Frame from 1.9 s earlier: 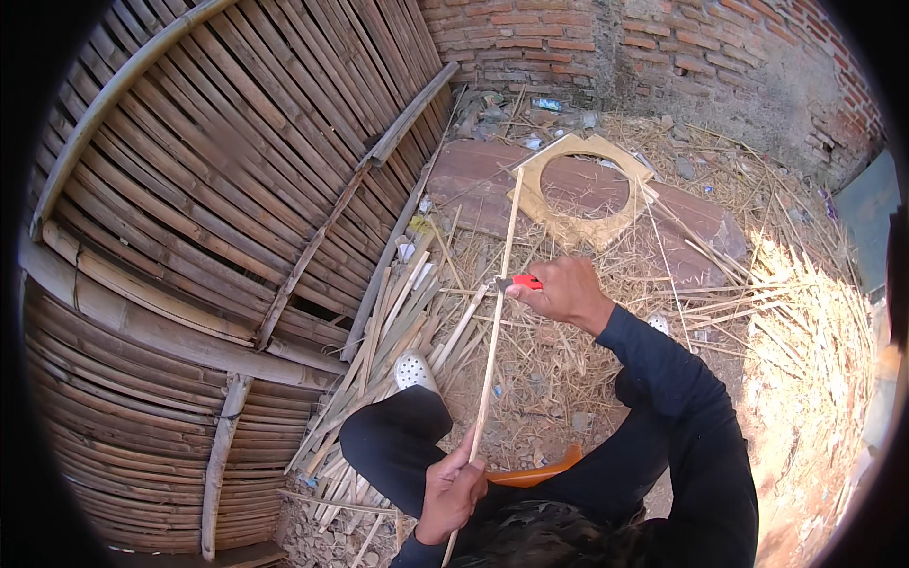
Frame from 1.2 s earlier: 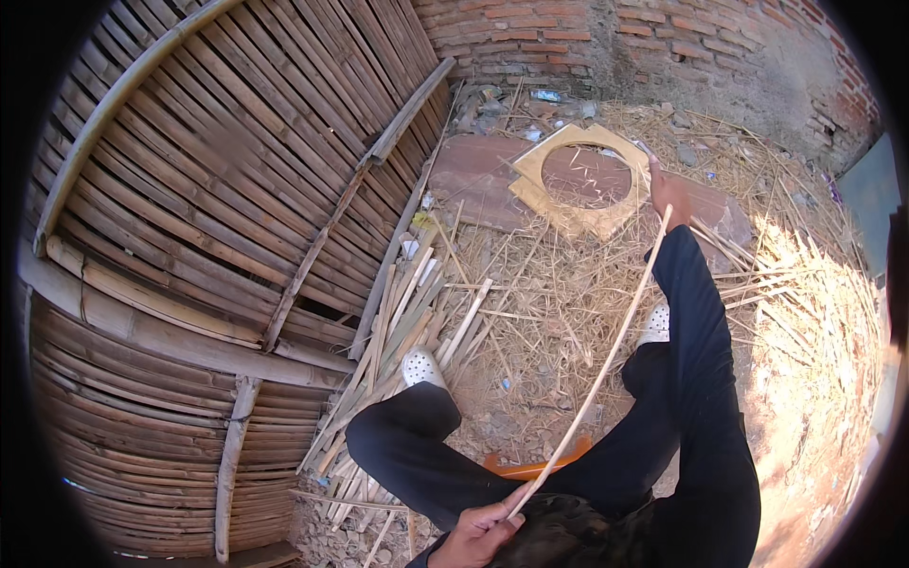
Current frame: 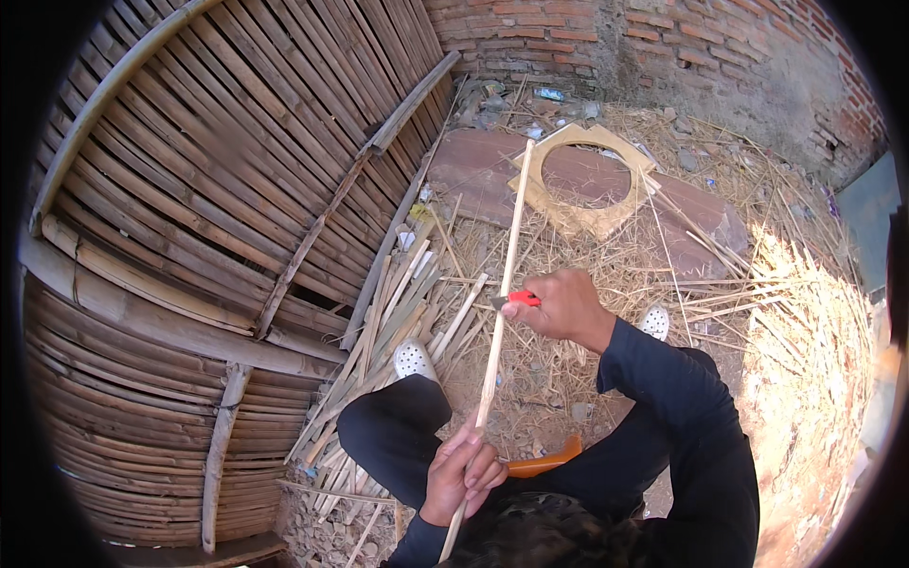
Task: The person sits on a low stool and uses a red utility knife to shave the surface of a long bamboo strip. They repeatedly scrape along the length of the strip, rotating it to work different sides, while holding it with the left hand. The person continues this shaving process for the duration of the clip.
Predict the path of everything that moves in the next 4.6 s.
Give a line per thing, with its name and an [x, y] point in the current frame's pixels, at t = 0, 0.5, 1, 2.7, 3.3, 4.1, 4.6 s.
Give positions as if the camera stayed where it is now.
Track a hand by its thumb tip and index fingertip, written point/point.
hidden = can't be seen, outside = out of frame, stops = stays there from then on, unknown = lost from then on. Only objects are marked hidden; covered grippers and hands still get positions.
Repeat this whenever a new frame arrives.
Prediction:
long bamboo strip: [496, 344] [515, 355] [491, 371] [480, 353] [526, 367] [497, 339] [494, 334]
red utility knife: [524, 298] [558, 233] hidden [513, 287] [580, 220] [534, 303] [511, 348]
left hand: [477, 435]/[491, 399] [487, 448]/[504, 414] [454, 491]/[473, 463] [465, 457]/[478, 428] [486, 484]/[502, 462] [473, 432]/[482, 395] [468, 437]/[480, 399]
right hand: [507, 307]/[541, 299] [539, 234]/[566, 250] [654, 180]/[662, 213] [499, 296]/[534, 293] [560, 218]/[584, 234] [511, 336]/[549, 317] [496, 349]/[524, 320]

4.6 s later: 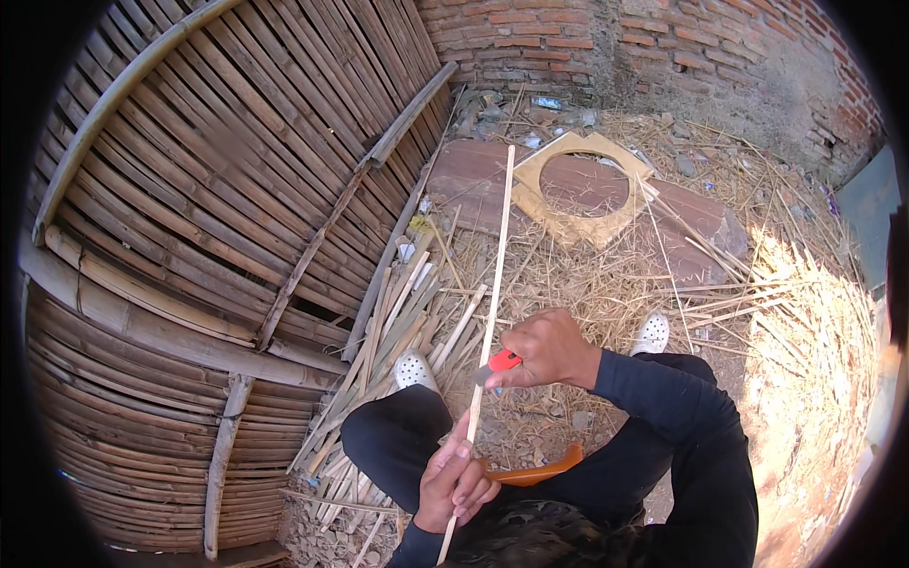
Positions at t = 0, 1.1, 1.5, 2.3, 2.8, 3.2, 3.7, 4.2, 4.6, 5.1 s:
long bamboo strip: [487, 348] [486, 356] [485, 348] [488, 348] [538, 362] [533, 372] [472, 355] [515, 371] [465, 368] [487, 357]
red utility knife: [504, 361] [573, 254] [514, 313] [521, 293] [609, 195] [607, 213] [594, 221] [575, 213] [554, 253] [516, 320]
left hand: [463, 449]/[474, 411] [464, 458]/[470, 421] [463, 445]/[471, 406] [468, 455]/[467, 415] [491, 489]/[496, 449] [492, 486]/[496, 448] [454, 475]/[453, 440] [476, 496]/[479, 461] [448, 475]/[449, 438] [471, 451]/[471, 409]
right hand: [489, 362]/[517, 332] [552, 263]/[582, 274] [492, 343]/[535, 320] [500, 311]/[536, 297] [588, 197]/[611, 205] [590, 215]/[612, 212] [574, 215]/[591, 230] [560, 213]/[577, 219] [589, 214]/[608, 238] [494, 339]/[524, 321]

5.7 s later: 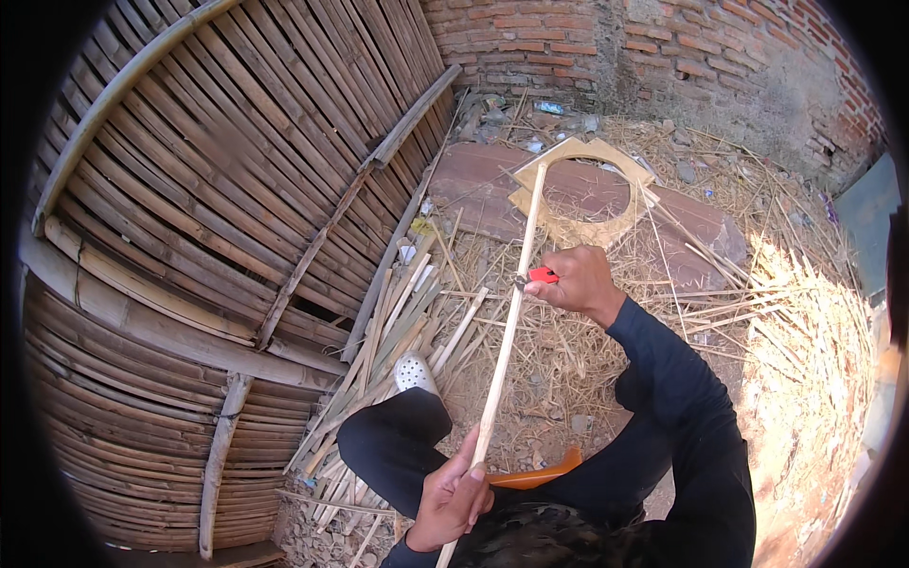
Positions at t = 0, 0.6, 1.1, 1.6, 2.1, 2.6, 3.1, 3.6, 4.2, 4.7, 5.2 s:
long bamboo strip: [504, 358] [492, 367] [502, 355] [493, 363] [529, 388] [483, 352] [493, 356] [529, 361] [476, 355] [497, 359] [511, 363]
red utility knife: [543, 275] [538, 289] [534, 301] [520, 331] [592, 216] [536, 329] [521, 312] [580, 213] [556, 274] [516, 345] [541, 294]
left hand: [482, 470]/[481, 426] [466, 486]/[463, 447] [479, 463]/[473, 420] [480, 477]/[471, 435] [496, 515]/[495, 476] [473, 462]/[463, 419] [481, 462]/[473, 423] [496, 494]/[501, 461] [467, 468]/[458, 430] [481, 471]/[473, 431] [487, 490]/[487, 459]
right hand: [522, 285]/[556, 277] [624, 193]/[638, 224] [505, 337]/[532, 322] [506, 326]/[536, 318] [589, 208]/[614, 217] [521, 338]/[555, 325] [498, 335]/[533, 319] [560, 211]/[582, 224] [538, 283]/[564, 288] [499, 352]/[534, 329] [522, 295]/[556, 294]

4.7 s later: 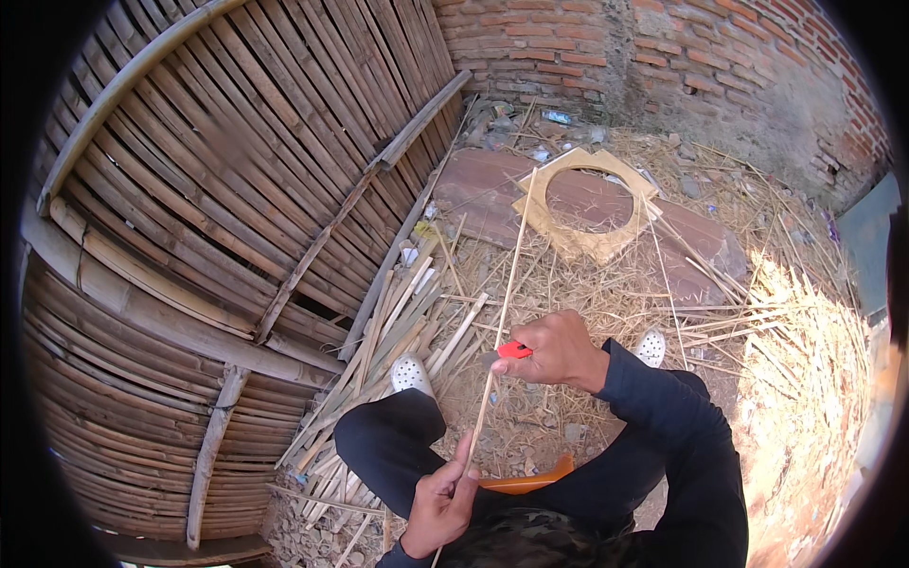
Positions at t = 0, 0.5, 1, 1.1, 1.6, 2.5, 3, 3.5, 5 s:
long bamboo strip: [494, 364] [508, 368] [497, 375] [482, 374] [480, 361] [472, 341] [491, 347] [498, 357] [520, 368]
red utility knife: [514, 351] [540, 302] [560, 282] [564, 278] [507, 361] [521, 315] [510, 351] [528, 318] [577, 246]
left hand: [474, 473]/[468, 434] [478, 492]/[480, 461] [467, 495]/[463, 459] [466, 481]/[459, 443] [460, 472]/[454, 429] [457, 463]/[447, 422] [468, 458]/[463, 418] [473, 478]/[468, 438] [477, 499]/[478, 464]
right hand: [497, 356]/[532, 336] [522, 301]/[556, 302] [602, 213]/[619, 249] [542, 284]/[570, 296] [486, 388]/[527, 363] [498, 333]/[532, 327] [496, 343]/[535, 328] [512, 325]/[547, 316] [555, 261]/[583, 260]

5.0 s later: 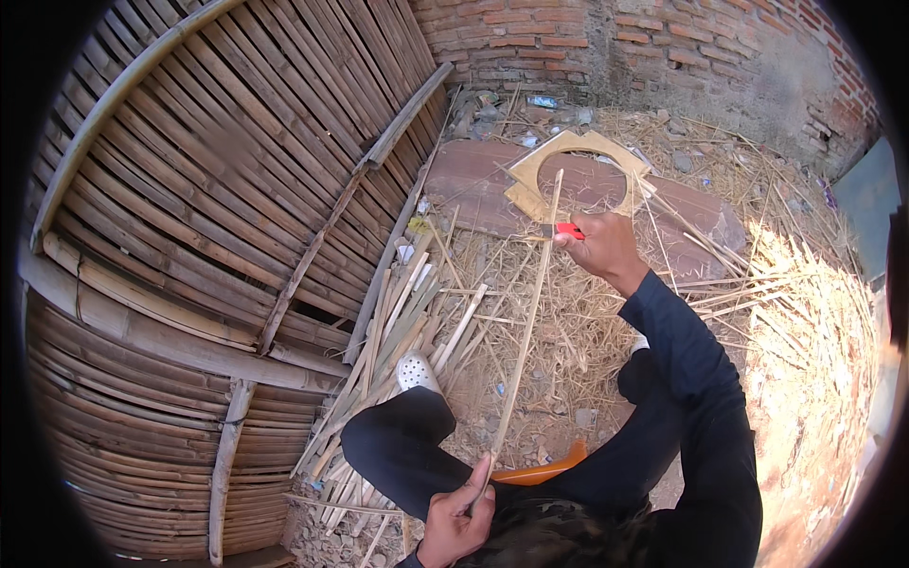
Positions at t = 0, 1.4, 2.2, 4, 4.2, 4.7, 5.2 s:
long bamboo strip: [521, 359] [485, 353] [507, 362] [482, 350] [493, 357] [532, 364] [491, 352]
red utility knife: [570, 230] [515, 325] [540, 262] [510, 303] [521, 275] [585, 195] [516, 367]
left hand: [489, 494]/[487, 459] [476, 465]/[471, 434] [489, 485]/[482, 450] [483, 482]/[465, 434] [488, 489]/[471, 441] [504, 506]/[503, 461] [455, 463]/[474, 432]
right hand: [548, 247]/[577, 243] [494, 352]/[519, 326] [520, 267]/[552, 271] [488, 331]/[527, 314] [499, 295]/[533, 288] [566, 191]/[588, 210] [501, 371]/[537, 347]

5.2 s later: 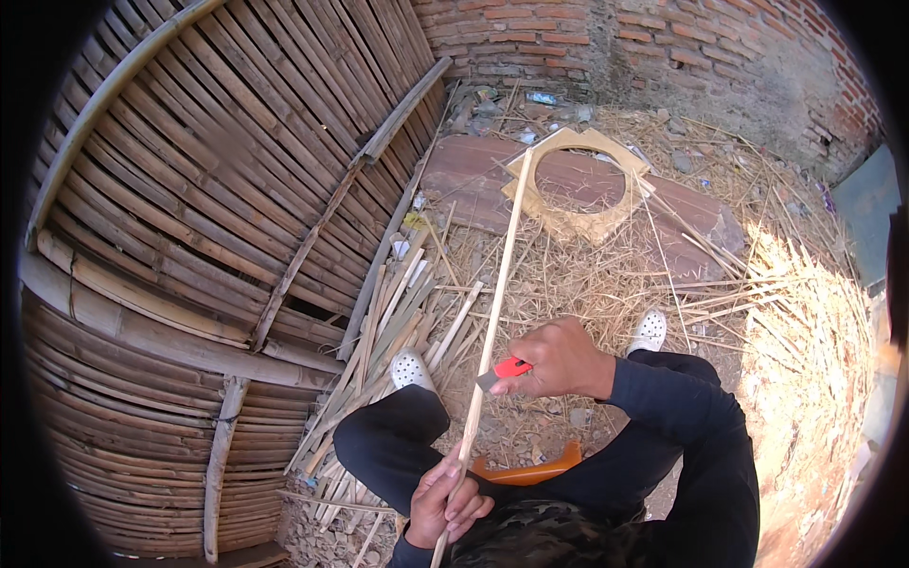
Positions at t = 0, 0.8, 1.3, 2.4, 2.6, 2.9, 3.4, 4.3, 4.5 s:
long bamboo strip: [487, 352] [494, 341] [491, 343] [486, 356] [486, 360] [489, 361] [579, 355] [565, 306] [559, 292]
red utility knife: [513, 368] [526, 291] [519, 295] [518, 322] [510, 333] [516, 306] [561, 268] [637, 199] [640, 201]
left hand: [450, 465]/[469, 433] [459, 459]/[480, 431] [458, 469]/[476, 451] [462, 468]/[474, 435] [466, 465]/[480, 433] [468, 472]/[478, 439] [494, 516]/[509, 485] [483, 430]/[498, 427] [473, 421]/[484, 417]
right hand: [497, 372]/[534, 347] [503, 311]/[534, 295] [501, 299]/[536, 289] [496, 334]/[533, 321] [490, 350]/[517, 330] [499, 310]/[528, 306] [621, 172]/[633, 209] [633, 156]/[621, 181] [636, 159]/[621, 181]

